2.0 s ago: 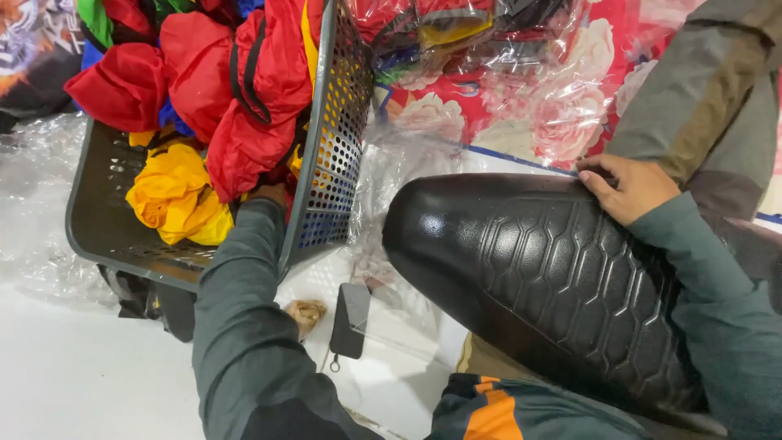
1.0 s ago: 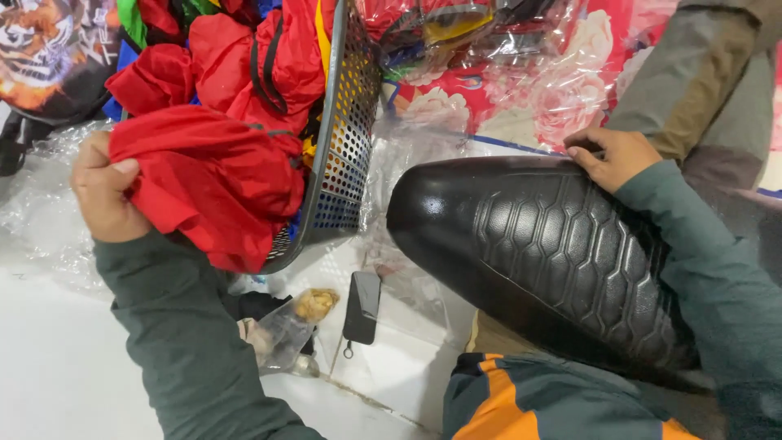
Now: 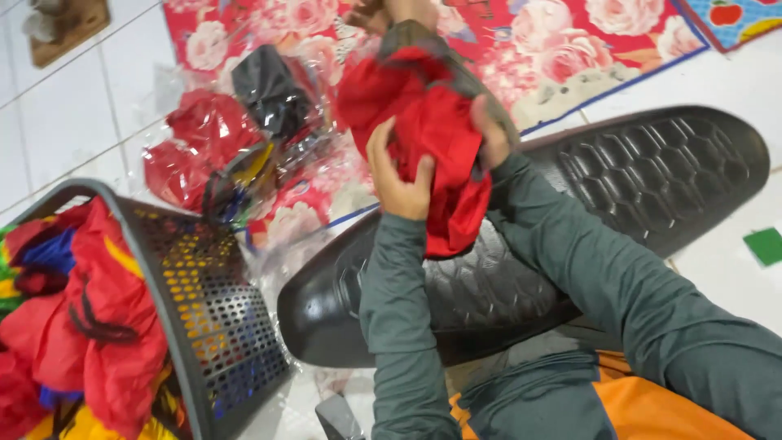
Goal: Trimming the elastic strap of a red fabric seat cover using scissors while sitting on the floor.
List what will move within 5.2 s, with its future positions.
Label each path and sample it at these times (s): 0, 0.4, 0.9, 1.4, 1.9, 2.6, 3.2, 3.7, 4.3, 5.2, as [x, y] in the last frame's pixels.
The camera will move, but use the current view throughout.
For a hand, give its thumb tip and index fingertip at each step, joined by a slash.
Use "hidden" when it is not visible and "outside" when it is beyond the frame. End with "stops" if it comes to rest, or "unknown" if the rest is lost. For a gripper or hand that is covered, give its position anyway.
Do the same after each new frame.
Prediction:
red fabric seat cover with grey elastic trim: [428, 141] [435, 153] [438, 124] [451, 130] [461, 103] [460, 100] [447, 114] [426, 127] [421, 130] [420, 144]
left hand: [425, 152]/[393, 120] [415, 156]/[407, 130] [336, 182]/[331, 176] [341, 188]/[340, 174] [346, 168]/[336, 148] [443, 158]/[443, 135] [410, 139]/[413, 130] [395, 142]/[399, 137] [413, 146]/[412, 142] [403, 147]/[396, 137]
right hand: [484, 100]/[471, 86] [503, 84]/[428, 88] [496, 76]/[510, 20] [532, 32]/[543, 31] [502, 51]/[488, 60] [486, 58]/[478, 65] [473, 82]/[480, 68] [432, 126]/[422, 112] [431, 133]/[438, 127] [425, 133]/[410, 113]

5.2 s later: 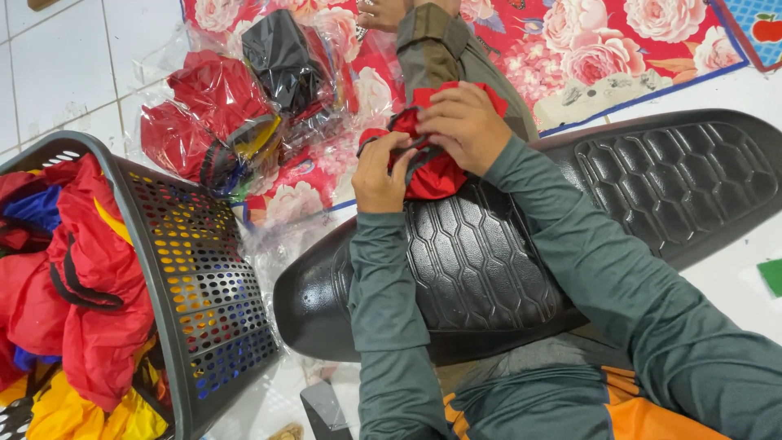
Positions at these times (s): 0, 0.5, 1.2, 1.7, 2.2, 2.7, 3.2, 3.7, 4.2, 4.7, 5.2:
red fabric seat cover with grey elastic trim: [428, 144] [425, 155] [441, 150] [443, 153] [444, 159] [444, 161] [445, 155] [438, 151] [434, 149] [433, 134] [456, 119]
left hand: [409, 146]/[403, 135] [369, 148]/[374, 147] [391, 168]/[404, 154] [416, 175]/[408, 153] [402, 173]/[410, 159] [405, 175]/[411, 160] [390, 183]/[404, 151] [418, 174]/[409, 146] [421, 175]/[410, 142] [434, 168]/[410, 140] [425, 158]/[391, 138]
right hand: [433, 133]/[419, 110] [454, 114]/[445, 122] [496, 91]/[489, 92] [480, 102]/[469, 102] [485, 112]/[470, 105] [465, 111]/[453, 110] [481, 92]/[471, 94] [459, 114]/[468, 108] [442, 135]/[440, 117] [429, 142]/[429, 127] [437, 151]/[439, 149]

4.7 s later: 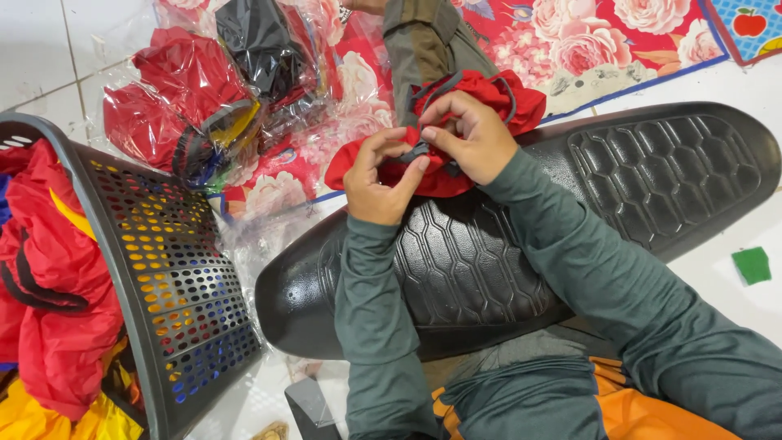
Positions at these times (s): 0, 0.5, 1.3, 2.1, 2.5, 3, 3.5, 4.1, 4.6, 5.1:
red fabric seat cover with grey elastic trim: [428, 122] [452, 107] [450, 129] [443, 127] [450, 121] [464, 115] stops
black-handled scissors: hidden hidden [649, 311] outside [575, 174] [507, 166] stops
left hand: [428, 159]/[404, 128] [418, 148]/[383, 126] [443, 153]/[400, 108] [434, 146]/[397, 115] [443, 152]/[414, 119] [450, 147]/[432, 117] [449, 149]/[442, 121] [446, 151]/[437, 119] stops
right hand: [422, 132]/[422, 115] [432, 140]/[433, 138] [635, 309]/[663, 298] [768, 267]/outside [568, 180]/[607, 144] [504, 185]/[535, 154] stops

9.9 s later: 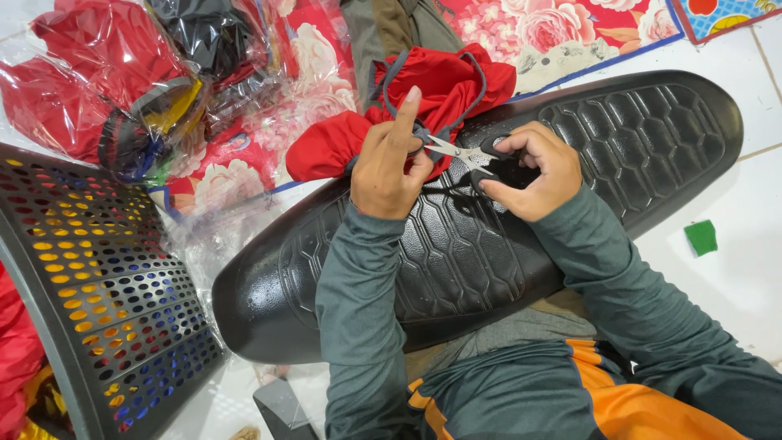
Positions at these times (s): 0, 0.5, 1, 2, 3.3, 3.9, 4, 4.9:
black-handled scissors: [474, 156] [475, 157] [474, 156] [475, 155] [474, 160] [474, 159] [474, 158] [537, 133]
left hand: [411, 136]/[413, 96] [411, 136]/[412, 95] [414, 138]/[397, 92] [411, 134]/[407, 95] [411, 137]/[429, 104] [410, 137]/[425, 105] [411, 138]/[426, 105] [426, 142]/[430, 117]
right hand: [477, 177]/[499, 151] [475, 176]/[500, 150] [477, 176]/[500, 151] [478, 175]/[501, 152] [478, 172]/[499, 154] [481, 171]/[501, 154] [481, 171]/[501, 154] [500, 146]/[537, 116]

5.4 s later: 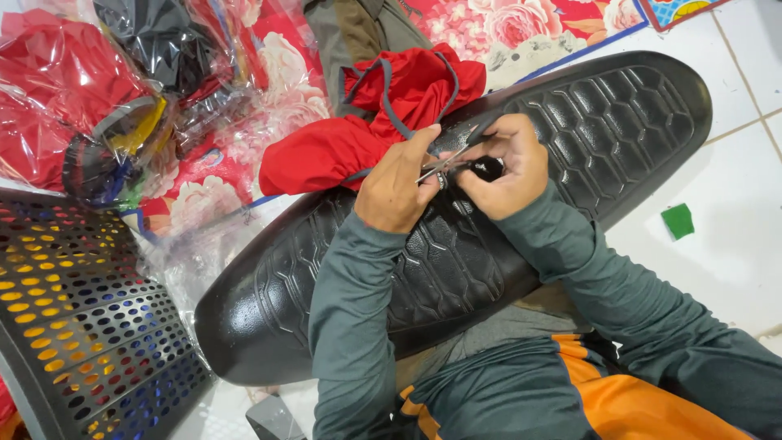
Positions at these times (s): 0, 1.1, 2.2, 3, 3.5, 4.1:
black-handled scissors: [458, 156] [480, 134] [450, 165] [454, 162] [521, 121] [501, 106]
left hand: [429, 155]/[440, 124] [409, 159]/[405, 119] [386, 159]/[390, 125] [384, 158]/[387, 126] [404, 158]/[377, 110] [426, 166]/[401, 114]
right hand: [453, 163]/[482, 130] [464, 165]/[504, 124] [458, 185]/[478, 155] [461, 177]/[476, 162] [506, 143]/[512, 104] [457, 140]/[463, 109]

